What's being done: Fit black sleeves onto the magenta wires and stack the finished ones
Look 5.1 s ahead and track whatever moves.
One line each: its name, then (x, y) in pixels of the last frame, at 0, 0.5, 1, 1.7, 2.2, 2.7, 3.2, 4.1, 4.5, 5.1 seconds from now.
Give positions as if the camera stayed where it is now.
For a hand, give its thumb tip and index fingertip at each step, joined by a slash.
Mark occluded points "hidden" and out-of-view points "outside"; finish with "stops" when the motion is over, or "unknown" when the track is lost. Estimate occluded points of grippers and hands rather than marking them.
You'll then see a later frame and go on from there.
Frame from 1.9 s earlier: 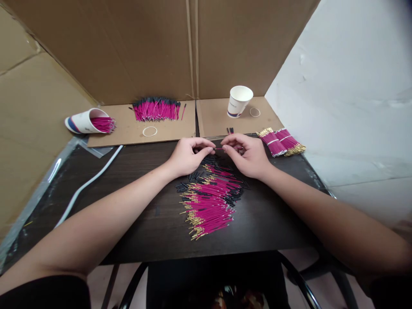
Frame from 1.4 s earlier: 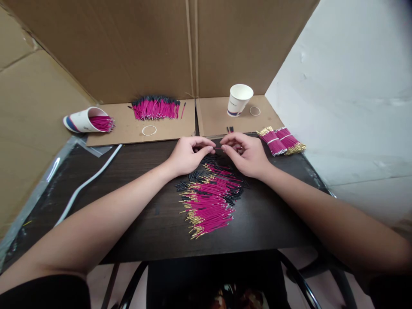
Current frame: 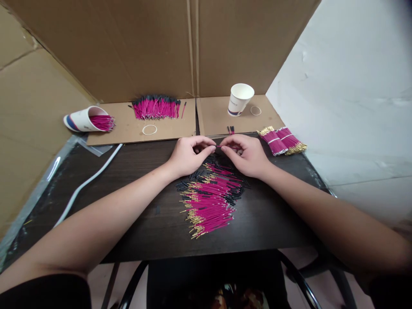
magenta wire with gold tip: (220, 147) (219, 147) (219, 147) (225, 145) (240, 130) (237, 136) hidden hidden hidden hidden
left hand: (214, 149)/(216, 147) (215, 149)/(217, 147) (215, 149)/(216, 147) (214, 149)/(215, 144) (211, 152)/(214, 146) (210, 152)/(214, 147) (211, 153)/(217, 150) (214, 156)/(218, 157) (213, 156)/(214, 159) (212, 156)/(213, 159)
right hand: (222, 147)/(221, 149) (221, 148)/(221, 150) (222, 148)/(222, 150) (227, 147)/(227, 149) (240, 133)/(239, 133) (238, 138)/(238, 135) (236, 140)/(234, 136) (218, 188)/(223, 190) (222, 186)/(225, 191) (224, 150)/(226, 144)

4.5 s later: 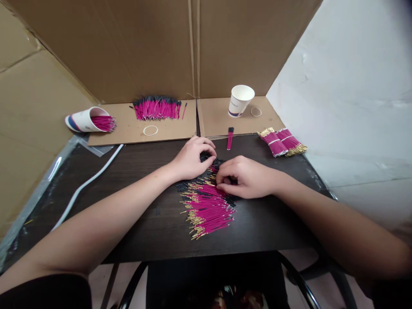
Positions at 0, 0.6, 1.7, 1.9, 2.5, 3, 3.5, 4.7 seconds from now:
magenta wire with gold tip: hidden (216, 144) (221, 153) (226, 139) (224, 143) (222, 143) (222, 144) (224, 146)
left hand: (213, 157)/(214, 160) (213, 157)/(213, 159) (213, 157)/(217, 156) (214, 157)/(221, 153) (218, 160)/(222, 160) (220, 169)/(222, 171) (218, 163)/(217, 165) (212, 146)/(215, 144)
right hand: (222, 186)/(225, 192) (224, 151)/(227, 145) (222, 157)/(223, 156) (228, 145)/(231, 146) (228, 150)/(229, 147) (228, 151)/(228, 149) (228, 151)/(229, 149) (236, 149)/(235, 151)

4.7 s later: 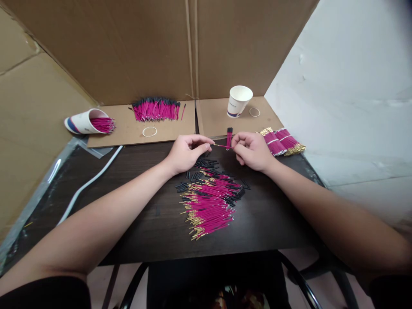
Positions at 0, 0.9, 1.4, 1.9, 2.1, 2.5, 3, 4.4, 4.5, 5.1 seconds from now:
magenta wire with gold tip: (223, 146) (223, 149) (222, 149) (222, 148) (220, 150) (219, 150) (219, 149) (237, 133) (238, 134) (233, 143)
right hand: (235, 149)/(234, 151) (233, 151)/(233, 151) (233, 150)/(233, 151) (229, 150)/(230, 151) (223, 150)/(226, 153) (223, 150)/(226, 154) (222, 151)/(225, 154) (236, 135)/(241, 143) (236, 136)/(241, 144) (232, 137)/(236, 144)

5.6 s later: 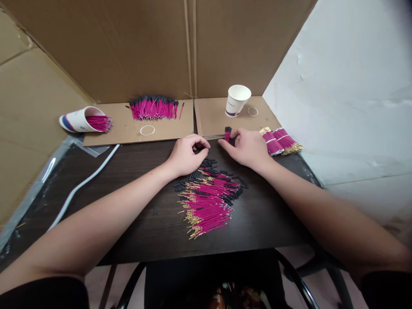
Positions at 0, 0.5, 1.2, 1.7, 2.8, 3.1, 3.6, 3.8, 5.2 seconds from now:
right hand: (220, 141)/(231, 141) (227, 141)/(232, 140) (234, 152)/(237, 146) (232, 149)/(238, 146) (222, 178)/(224, 181) (222, 179)/(224, 183) (214, 181)/(214, 181) (216, 181)/(215, 183) (219, 175)/(219, 177)

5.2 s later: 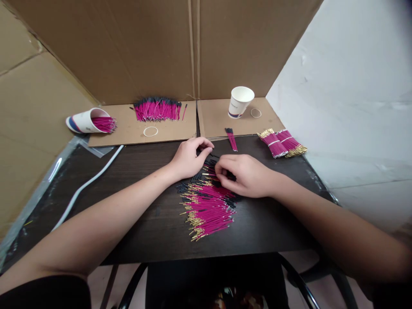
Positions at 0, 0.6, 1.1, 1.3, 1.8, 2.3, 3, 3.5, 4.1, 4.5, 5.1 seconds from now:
magenta wire with gold tip: hidden (220, 145) (220, 145) (220, 147) (220, 148) (220, 147) (220, 148) (221, 148) (220, 149) (225, 141) (239, 135)
left hand: (209, 149)/(212, 149) (208, 145)/(211, 144) (209, 146)/(212, 145) (210, 147)/(213, 147) (212, 149)/(215, 149) (212, 148)/(215, 149) (213, 149)/(216, 149) (213, 149)/(216, 149) (213, 149)/(215, 149) (210, 152)/(211, 141) (212, 154)/(215, 153)
right hand: (222, 177)/(222, 179) (228, 145)/(228, 145) (228, 147)/(228, 146) (229, 148)/(227, 146) (228, 149)/(227, 147) (228, 150)/(226, 149) (227, 150)/(226, 148) (227, 150)/(226, 150) (227, 153)/(225, 152) (232, 143)/(232, 147) (239, 138)/(242, 143)

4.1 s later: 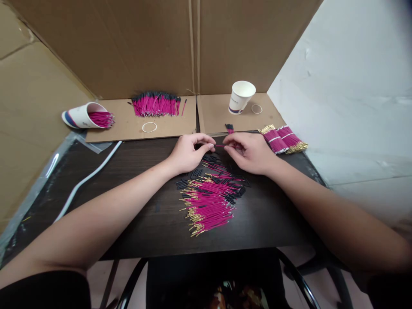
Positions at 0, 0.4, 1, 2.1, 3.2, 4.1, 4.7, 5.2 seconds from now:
magenta wire with gold tip: (220, 145) (225, 137) (239, 131) hidden hidden hidden hidden hidden
left hand: (213, 145)/(215, 145) (209, 148)/(211, 137) (212, 151)/(215, 150) (215, 156)/(218, 156) (212, 156)/(211, 158) stops
right hand: (227, 149)/(225, 148) (232, 140)/(232, 143) (239, 134)/(242, 139) (225, 169)/(226, 171) (224, 173)/(223, 174) (223, 177)/(225, 179) (220, 175)/(224, 179) (226, 160)/(228, 164)

